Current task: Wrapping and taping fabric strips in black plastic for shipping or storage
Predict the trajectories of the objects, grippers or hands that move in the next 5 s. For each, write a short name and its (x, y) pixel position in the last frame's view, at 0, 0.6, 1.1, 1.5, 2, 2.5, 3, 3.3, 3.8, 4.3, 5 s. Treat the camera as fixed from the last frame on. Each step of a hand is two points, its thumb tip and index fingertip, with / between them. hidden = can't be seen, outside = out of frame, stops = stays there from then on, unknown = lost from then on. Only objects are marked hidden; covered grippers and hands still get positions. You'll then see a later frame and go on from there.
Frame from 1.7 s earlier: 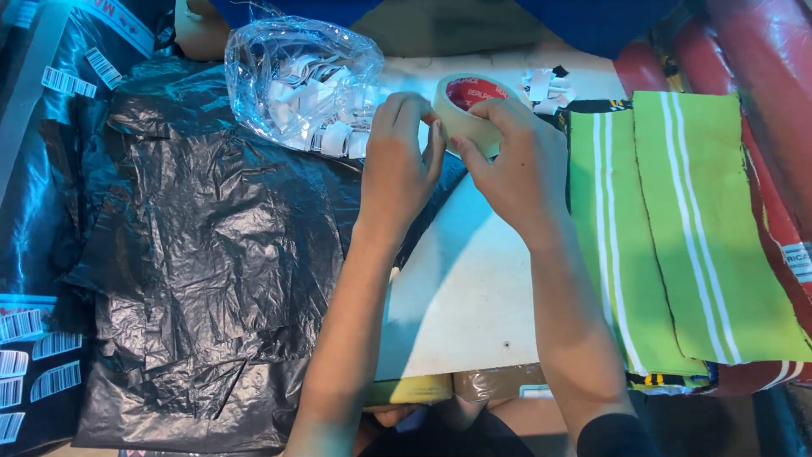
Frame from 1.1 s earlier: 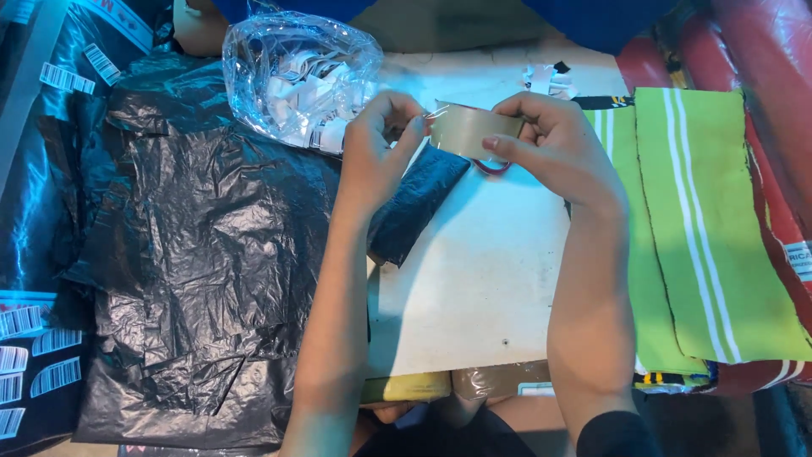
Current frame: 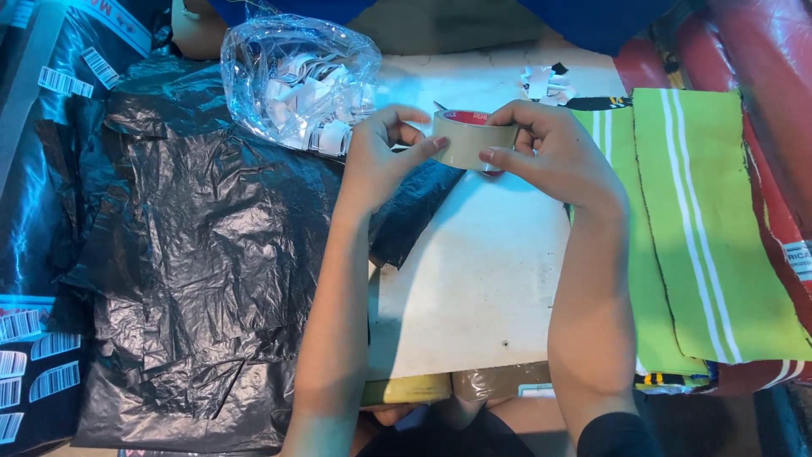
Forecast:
roll of clear packing tape: (473, 140) (461, 128) (467, 127) (451, 126) (437, 106) (422, 97) (431, 97) (430, 95) (428, 100) (423, 106) (422, 110)
red-handled scissors: (490, 166) (490, 166) (490, 166) (490, 153) (505, 117) (475, 136) (435, 153) (431, 141) (430, 139) (425, 144) (426, 145)
left hand: (440, 140)/(422, 121) (393, 121)/(388, 132) (412, 125)/(401, 136) (392, 111)/(393, 123) (377, 104)/(381, 117) (368, 102)/(369, 117) (372, 102)/(374, 115) (377, 101)/(377, 116) (376, 103)/(377, 118) (377, 105)/(375, 120) (377, 108)/(373, 126)
right hand: (490, 155)/(488, 132) (484, 128)/(497, 67) (499, 107)/(488, 86) (491, 151)/(490, 131) (512, 130)/(503, 129) (481, 147)/(468, 158) (458, 148)/(432, 183) (455, 130)/(419, 164) (444, 133)/(420, 165) (435, 141)/(429, 173) (435, 145)/(428, 167)

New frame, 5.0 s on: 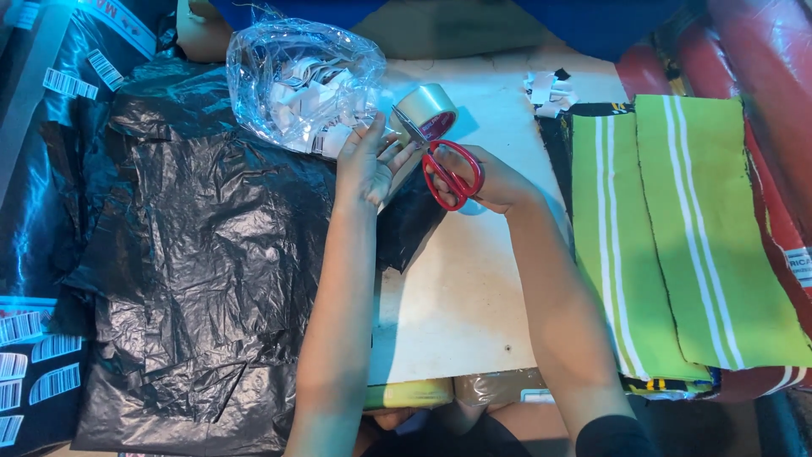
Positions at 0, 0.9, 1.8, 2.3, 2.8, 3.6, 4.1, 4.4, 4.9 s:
roll of clear packing tape: (425, 114) (445, 98) stops
red-handled scissors: (429, 149) (455, 143) (510, 135) stops
small black plastic-wrapped package: (410, 217) (410, 217) (410, 217) (410, 217) (425, 210) (444, 201) (434, 182) (418, 180) (431, 197)
strip of clear tape: hidden (383, 117) (446, 126) (450, 129) (519, 101) (486, 106) (519, 71) (496, 70) (445, 120)
left hand: (379, 112)/(375, 129) (368, 101)/(373, 119) (417, 118)/(437, 117) (438, 126)/(451, 127) (445, 155)/(422, 129) (451, 168)/(430, 116) (438, 137)/(431, 126) (415, 100)/(415, 111) (423, 143)/(409, 124)
right hand: (438, 149)/(430, 171) (448, 140)/(445, 154) (457, 119)/(439, 116) (458, 129)/(466, 102) (535, 99)/(548, 90) (499, 109)/(469, 130) (524, 95)/(468, 119) (509, 90)/(449, 118) (468, 105)/(454, 123)

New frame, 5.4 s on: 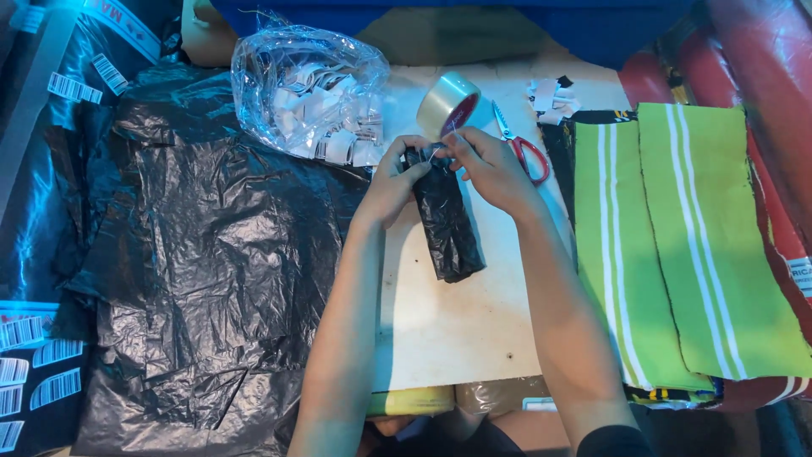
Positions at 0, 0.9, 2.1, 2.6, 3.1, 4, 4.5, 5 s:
strip of clear tape: (439, 149) (438, 147) (429, 153) (417, 161) (422, 174) hidden hidden hidden
left hand: (426, 162)/(429, 144) (410, 152)/(415, 143) (411, 148)/(423, 153) (402, 144)/(417, 150) (417, 148)/(421, 155) (421, 155)/(421, 143) (426, 165)/(415, 139) (429, 166)/(419, 139)
right hand: (449, 132)/(439, 144) (447, 137)/(444, 135) (445, 146)/(433, 144) (428, 166)/(422, 170) (426, 188)/(423, 187) (447, 152)/(448, 150) (440, 169)/(444, 149) (441, 179)/(444, 151)

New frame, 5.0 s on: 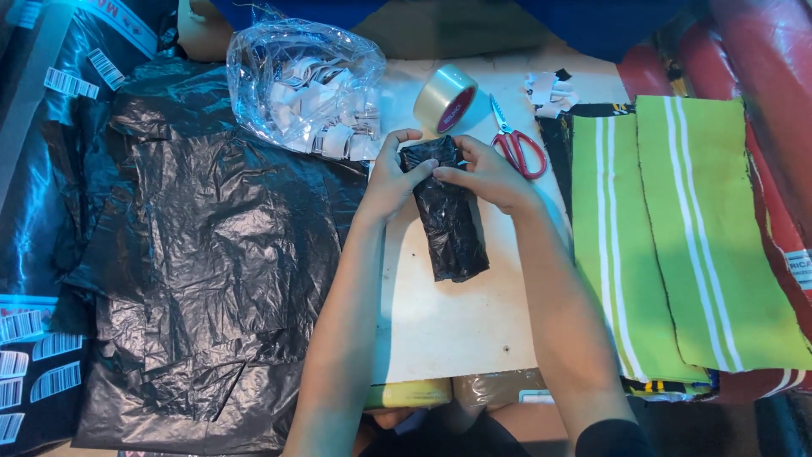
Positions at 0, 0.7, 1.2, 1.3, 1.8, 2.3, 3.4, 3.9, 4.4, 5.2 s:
small black plastic-wrapped package: (444, 209) (451, 128) (483, 131) (483, 132) (481, 135) (471, 153) (440, 203) (439, 211) (435, 208) (439, 213)
left hand: (427, 159)/(416, 132) (390, 133)/(376, 125) (426, 147)/(410, 123) (429, 147)/(417, 126) (425, 140)/(430, 128) (447, 174)/(438, 140) (429, 153)/(427, 161) (423, 158)/(421, 166) (408, 154)/(401, 148) (420, 160)/(413, 158)
right hand: (438, 173)/(441, 144) (485, 121)/(476, 109) (523, 106)/(520, 91) (521, 103)/(519, 96) (526, 98)/(516, 102) (495, 115)/(492, 108) (446, 153)/(444, 158) (455, 157)/(451, 164) (446, 158)/(443, 157) (459, 160)/(464, 144)

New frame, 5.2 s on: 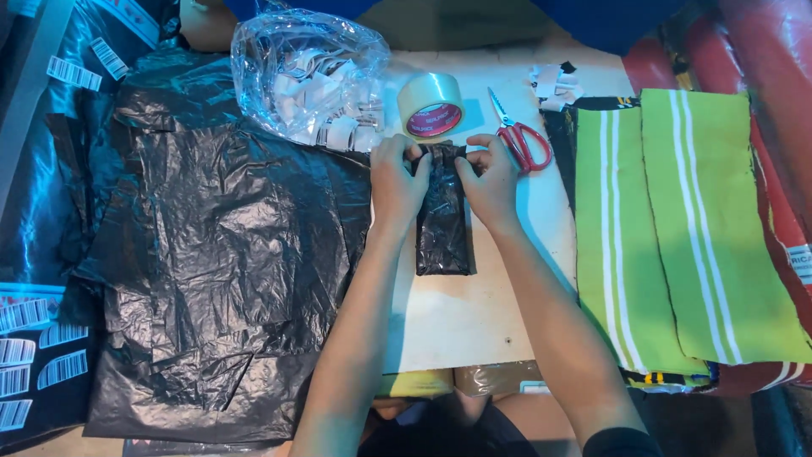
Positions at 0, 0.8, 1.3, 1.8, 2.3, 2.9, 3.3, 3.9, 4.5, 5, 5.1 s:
left hand: (424, 157)/(417, 154) (438, 152)/(434, 170) (436, 142)/(429, 150) (423, 156)/(409, 148) (442, 156)/(434, 160) (432, 142)/(418, 165) (434, 163)/(429, 153) (429, 164)/(432, 160) stops
right hand: (463, 156)/(468, 141) (456, 161)/(463, 136) (451, 163)/(450, 140) (440, 163)/(438, 142) (445, 161)/(440, 134) (448, 163)/(445, 136) (448, 156)/(447, 134) (442, 166)/(439, 155) (450, 159)/(449, 149) (459, 159)/(450, 152) (461, 159)/(451, 151)

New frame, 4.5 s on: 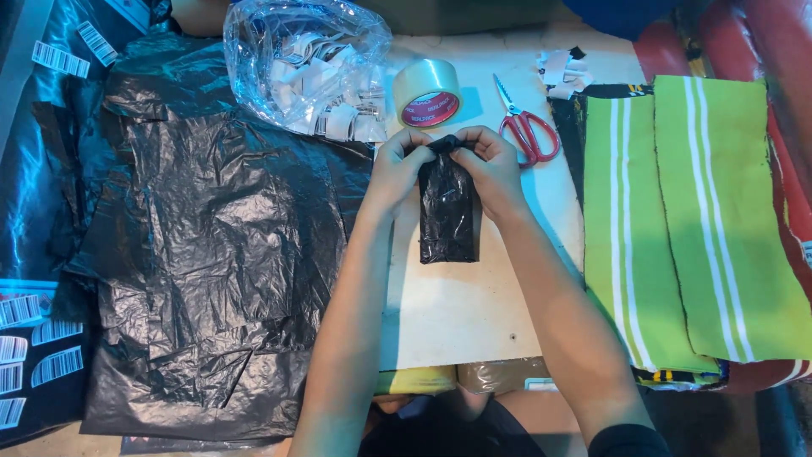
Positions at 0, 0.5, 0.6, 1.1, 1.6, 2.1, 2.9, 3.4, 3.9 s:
small black plastic-wrapped package: (448, 201) (449, 204) (451, 203) (460, 198) (457, 198) (455, 195) (462, 189) stops
left hand: (428, 149)/(436, 142) (426, 152)/(433, 148) (430, 150)/(436, 144) (441, 152)/(449, 129) (437, 152)/(448, 146) (444, 154)/(447, 142) (450, 146)/(447, 127) (440, 140)/(445, 126) (449, 143)/(449, 127)
right hand: (454, 149)/(453, 138) (463, 149)/(454, 141) (466, 149)/(455, 140) (474, 142)/(461, 134) (462, 146)/(457, 141) (469, 149)/(459, 137) (473, 132)/(466, 123) (475, 134)/(468, 119) (495, 129)/(479, 124)

